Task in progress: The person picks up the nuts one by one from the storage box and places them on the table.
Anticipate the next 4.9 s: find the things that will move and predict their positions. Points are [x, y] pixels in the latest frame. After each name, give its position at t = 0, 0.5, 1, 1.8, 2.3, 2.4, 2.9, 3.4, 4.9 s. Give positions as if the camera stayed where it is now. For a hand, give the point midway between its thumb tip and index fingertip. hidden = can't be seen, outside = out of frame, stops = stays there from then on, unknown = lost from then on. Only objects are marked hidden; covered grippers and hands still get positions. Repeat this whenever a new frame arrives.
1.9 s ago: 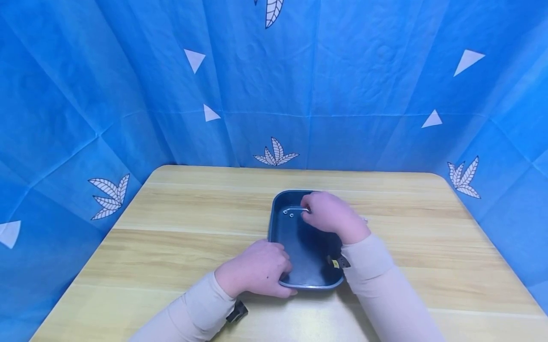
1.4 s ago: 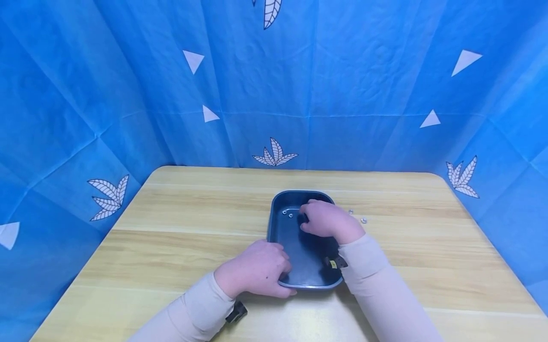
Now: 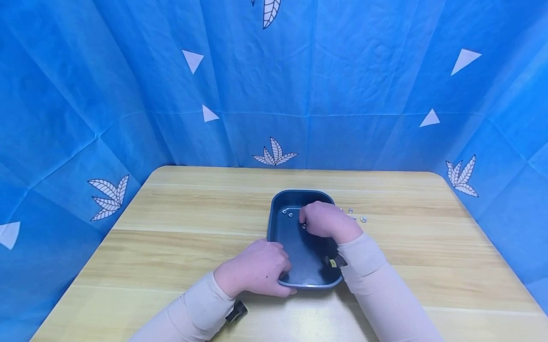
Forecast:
small silver hex nut: [304, 226] [305, 231] hidden hidden hidden hidden hidden hidden [350, 210]
right hand: [303, 225] [307, 229] [307, 233] [306, 235] [305, 230] [304, 229] [304, 225] [309, 219] [349, 203]

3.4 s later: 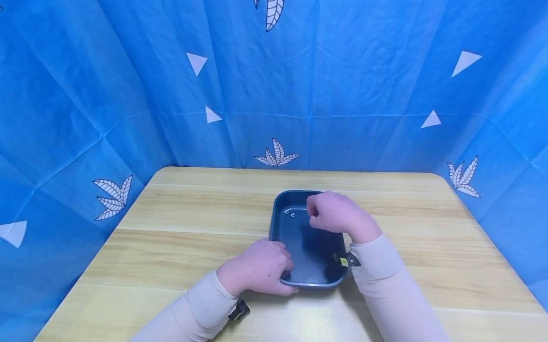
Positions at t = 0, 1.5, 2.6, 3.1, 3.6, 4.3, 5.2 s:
right hand: [311, 219] [350, 204] [359, 212] [362, 212] [358, 208] [354, 197] [337, 198]

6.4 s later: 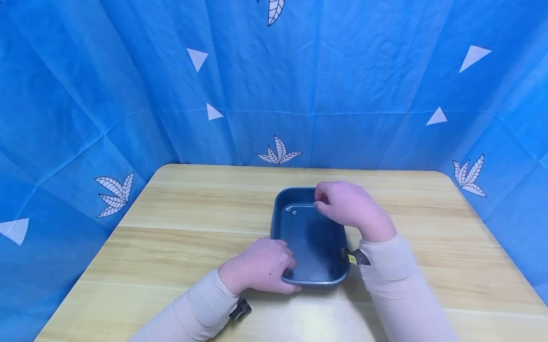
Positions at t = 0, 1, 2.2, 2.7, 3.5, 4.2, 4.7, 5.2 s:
right hand: [314, 204] [295, 217] [292, 221] [290, 220] [301, 230] [305, 236] [305, 236] [305, 225]

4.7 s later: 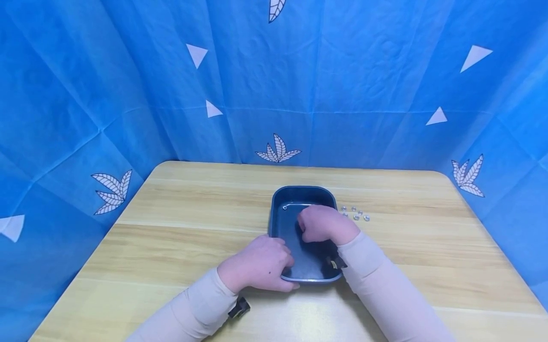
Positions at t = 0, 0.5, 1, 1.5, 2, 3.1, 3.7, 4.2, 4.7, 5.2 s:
small silver hex nut: hidden hidden hidden hidden [335, 207] [347, 201] [344, 204] stops
right hand: [304, 235] [304, 224] [309, 218] [322, 209] [333, 204] [345, 200] [344, 204] [345, 204] [342, 196] [338, 193]

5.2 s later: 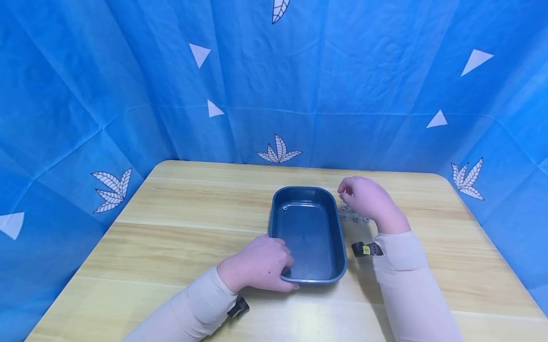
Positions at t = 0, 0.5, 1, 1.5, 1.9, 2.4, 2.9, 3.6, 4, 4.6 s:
right hand: [338, 194] [331, 194] [314, 199] [293, 202] [283, 205] [280, 207] [283, 214] [286, 215] [286, 215] [289, 226]

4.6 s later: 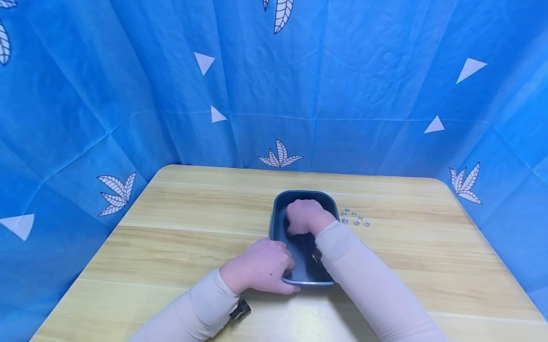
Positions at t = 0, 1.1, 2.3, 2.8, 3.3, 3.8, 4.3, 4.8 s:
small silver hex nut: hidden hidden hidden [336, 209] [354, 209] [352, 212] [348, 214] [346, 214]
right hand: [291, 228] [288, 224] [303, 211] [335, 207] [353, 207] [352, 211] [347, 216] [346, 216]

